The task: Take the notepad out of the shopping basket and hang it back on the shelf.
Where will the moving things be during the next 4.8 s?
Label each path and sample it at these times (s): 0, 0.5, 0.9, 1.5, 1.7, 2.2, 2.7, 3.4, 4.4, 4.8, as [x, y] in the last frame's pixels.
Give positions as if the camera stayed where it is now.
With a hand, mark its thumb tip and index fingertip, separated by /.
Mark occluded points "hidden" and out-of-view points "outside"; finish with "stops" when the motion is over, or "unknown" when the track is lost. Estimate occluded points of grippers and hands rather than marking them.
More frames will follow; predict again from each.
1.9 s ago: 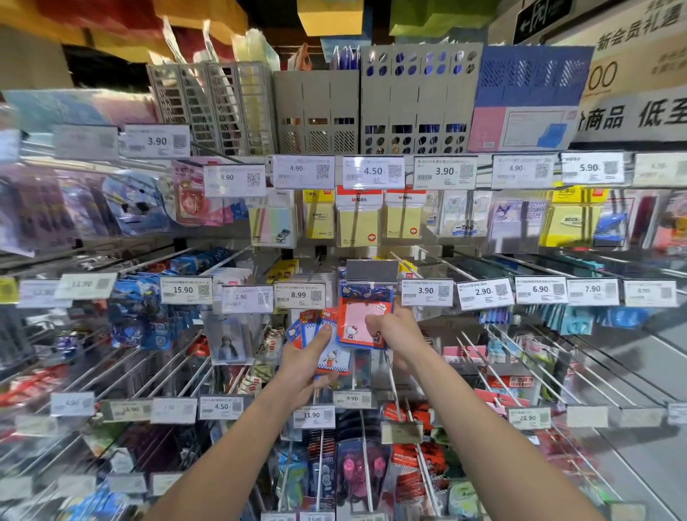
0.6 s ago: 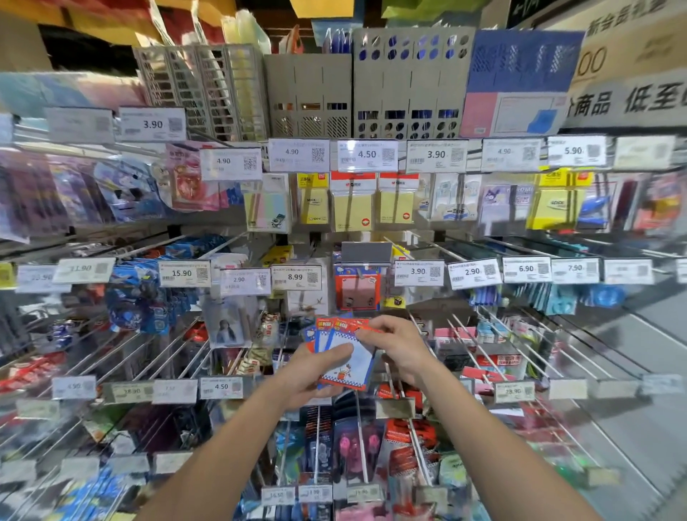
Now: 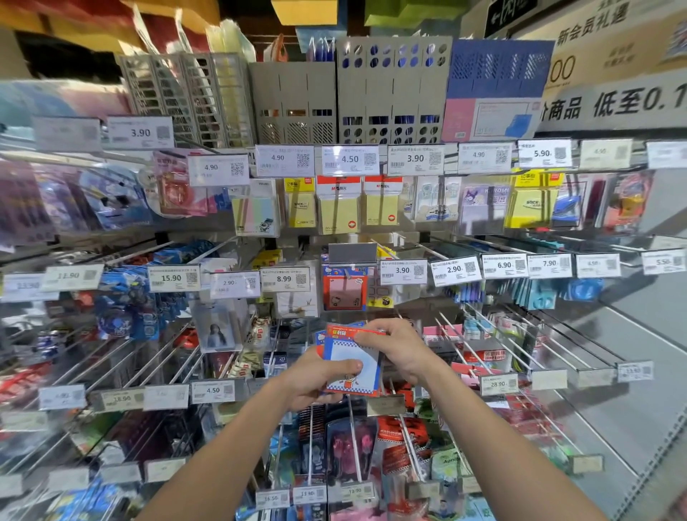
blue Hello Kitty notepad: [352, 360] [357, 348] [344, 317] [351, 302] [349, 300] [347, 295] [348, 287] hidden hidden hidden
pink notepad with red border: [321, 346] [320, 336] [305, 317] [309, 317] [306, 319] [302, 330] [312, 332] [350, 300] [344, 288] [344, 288]
left hand: [364, 366]/[360, 358] [354, 349]/[353, 341] [341, 323]/[337, 318] [336, 319]/[325, 316] [331, 320]/[323, 316] [307, 343]/[307, 341] [305, 343]/[310, 336] [343, 301]/[350, 299] [339, 327]/[336, 326] [331, 331]/[325, 336]
right hand: [354, 337]/[355, 341] [358, 322]/[360, 324] [355, 314]/[353, 307] [360, 297]/[359, 292] [360, 297]/[359, 293] [356, 290]/[359, 301] [363, 297]/[362, 314] [358, 294]/[358, 307] [353, 280]/[363, 288] [366, 284]/[362, 260]

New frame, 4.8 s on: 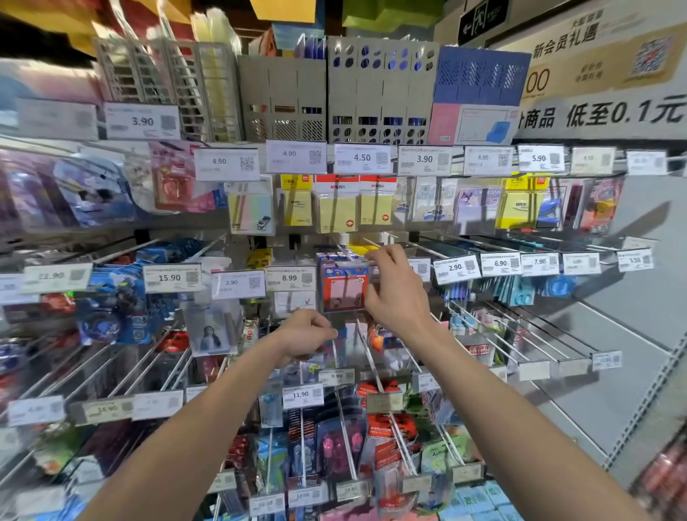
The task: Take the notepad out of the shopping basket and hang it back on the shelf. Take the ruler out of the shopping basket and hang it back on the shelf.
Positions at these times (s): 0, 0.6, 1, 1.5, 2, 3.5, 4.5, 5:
hinged price tag holder: [363, 252] [360, 274] stops
left hand: [334, 330]/[328, 335] [297, 373]/[295, 367] [227, 464]/[216, 450] unknown
right hand: [372, 283]/[367, 258] [342, 371]/[341, 363] [269, 436]/[281, 407] outside unknown

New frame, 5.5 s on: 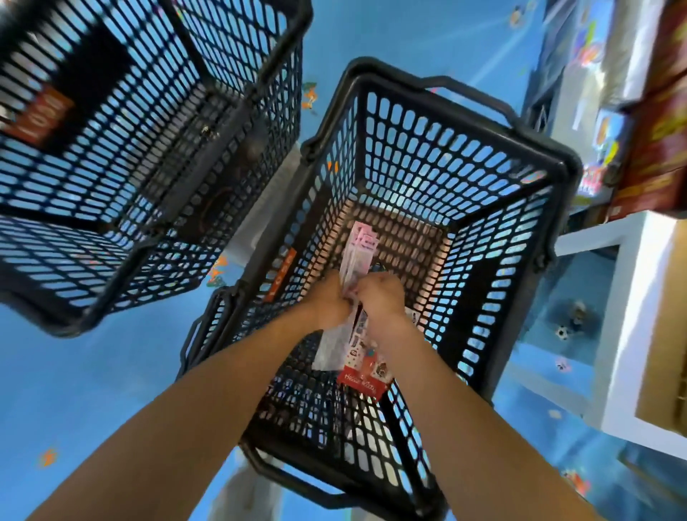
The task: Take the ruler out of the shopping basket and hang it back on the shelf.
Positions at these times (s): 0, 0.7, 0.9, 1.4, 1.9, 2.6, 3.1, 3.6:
clear ruler in pink sleeve: [346, 295] [255, 346] [99, 462] outside hidden hidden hidden hidden
left hand: [354, 301]/[354, 285] [283, 348]/[301, 314] [101, 499]/[106, 481] unknown
right hand: [351, 289]/[347, 288] [259, 310]/[278, 297] [98, 414]/[106, 419] unknown

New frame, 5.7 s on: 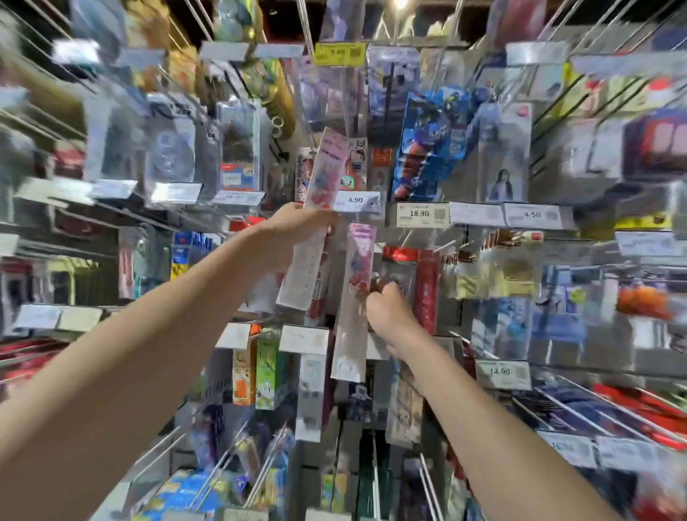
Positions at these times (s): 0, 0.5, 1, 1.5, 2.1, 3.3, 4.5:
clear ruler in pink sleeve: [354, 302] [347, 291] [351, 290] [355, 285] hidden hidden hidden
clear ruler in pink sleeve: hidden hidden hidden hidden [325, 305] [353, 285] [362, 293]
clear ruler in pink sleeve: [312, 219] [304, 213] [320, 232] [299, 273] [305, 298] [284, 310] [285, 315]
left hand: [344, 220]/[335, 225] [328, 214]/[326, 213] [345, 207]/[342, 230] [314, 251]/[321, 261] [335, 279]/[339, 277] [307, 294]/[314, 294] [308, 299]/[317, 302]
right hand: [376, 300]/[370, 302] [375, 281]/[376, 271] [360, 279]/[361, 278] [360, 285]/[364, 283] [334, 257]/[334, 261] [351, 243]/[357, 253] [358, 247]/[373, 257]

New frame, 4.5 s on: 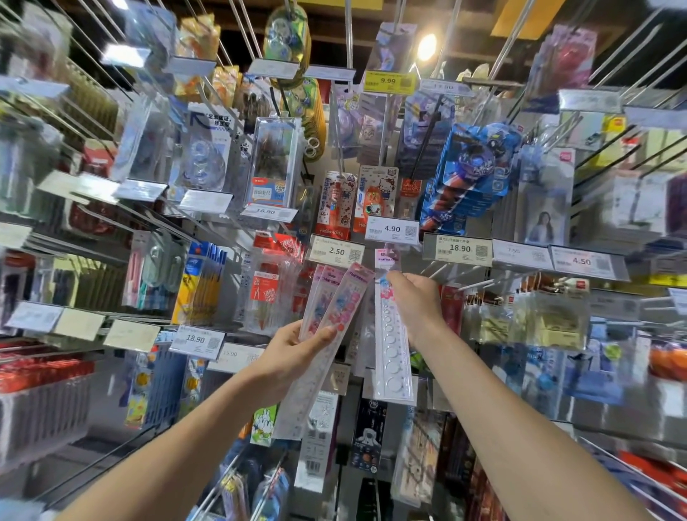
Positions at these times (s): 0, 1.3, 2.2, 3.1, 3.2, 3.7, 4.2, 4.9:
clear ruler in pink sleeve: [392, 328] [374, 314] hidden hidden hidden hidden hidden hidden
clear ruler in pink sleeve: [325, 350] [330, 352] [365, 323] [370, 322] [376, 317] [380, 295] hidden hidden
clear ruler in pink sleeve: hidden hidden [313, 357] [310, 358] [309, 360] [319, 361] [356, 338] [368, 327]
clear ruler in pink sleeve: [306, 344] [310, 348] hidden hidden hidden hidden [317, 367] hidden
left hand: [334, 328]/[341, 332] [340, 334]/[345, 337] [339, 325]/[340, 344] [333, 320]/[331, 345] [330, 324]/[334, 338] [350, 346]/[346, 354] [341, 328]/[348, 340] [339, 328]/[337, 337]
right hand: [389, 277]/[408, 290] [358, 330]/[359, 331] [374, 289]/[373, 298] [360, 332]/[371, 342] [368, 342]/[376, 347] [335, 321]/[340, 328] [372, 289]/[370, 299] [371, 278]/[377, 292]

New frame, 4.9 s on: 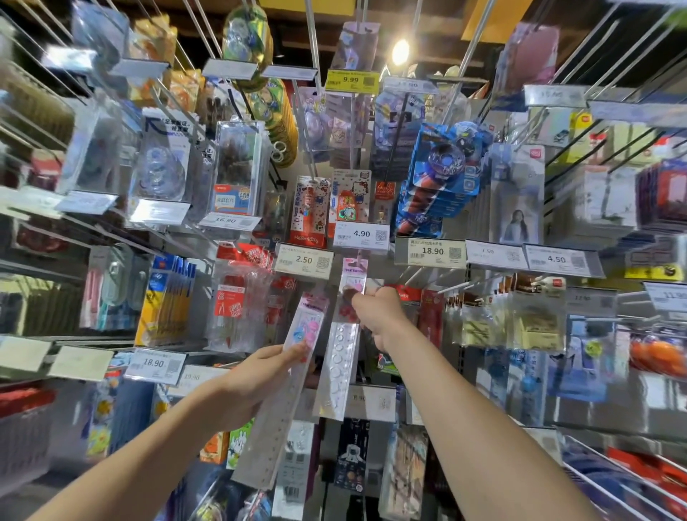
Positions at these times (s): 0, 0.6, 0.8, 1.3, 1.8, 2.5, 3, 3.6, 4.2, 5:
clear ruler in pink sleeve: [342, 338] [340, 331] [348, 330] [352, 310] hidden hidden hidden hidden hidden hidden
clear ruler in pink sleeve: [282, 391] [282, 396] [289, 391] [292, 386] [338, 335] [343, 337] [347, 332] [357, 298] hidden hidden
clear ruler in pink sleeve: hidden hidden hidden hidden [282, 391] [280, 395] [284, 395] [316, 358] [339, 333] [344, 337]
left hand: [308, 342]/[310, 351] [308, 349]/[309, 362] [311, 349]/[314, 359] [316, 348]/[324, 360] [309, 342]/[318, 354] [305, 343]/[314, 352] [306, 344]/[316, 351] [314, 335]/[318, 350] [307, 346]/[311, 368] [318, 355]/[313, 369]
right hand: [344, 286]/[351, 301] [335, 366]/[342, 359] [334, 362]/[346, 362] [313, 325]/[312, 340] [359, 297]/[359, 315] [356, 313]/[355, 319] [346, 346]/[354, 346] [337, 326]/[339, 338] [361, 296]/[363, 313] [361, 317]/[355, 324]

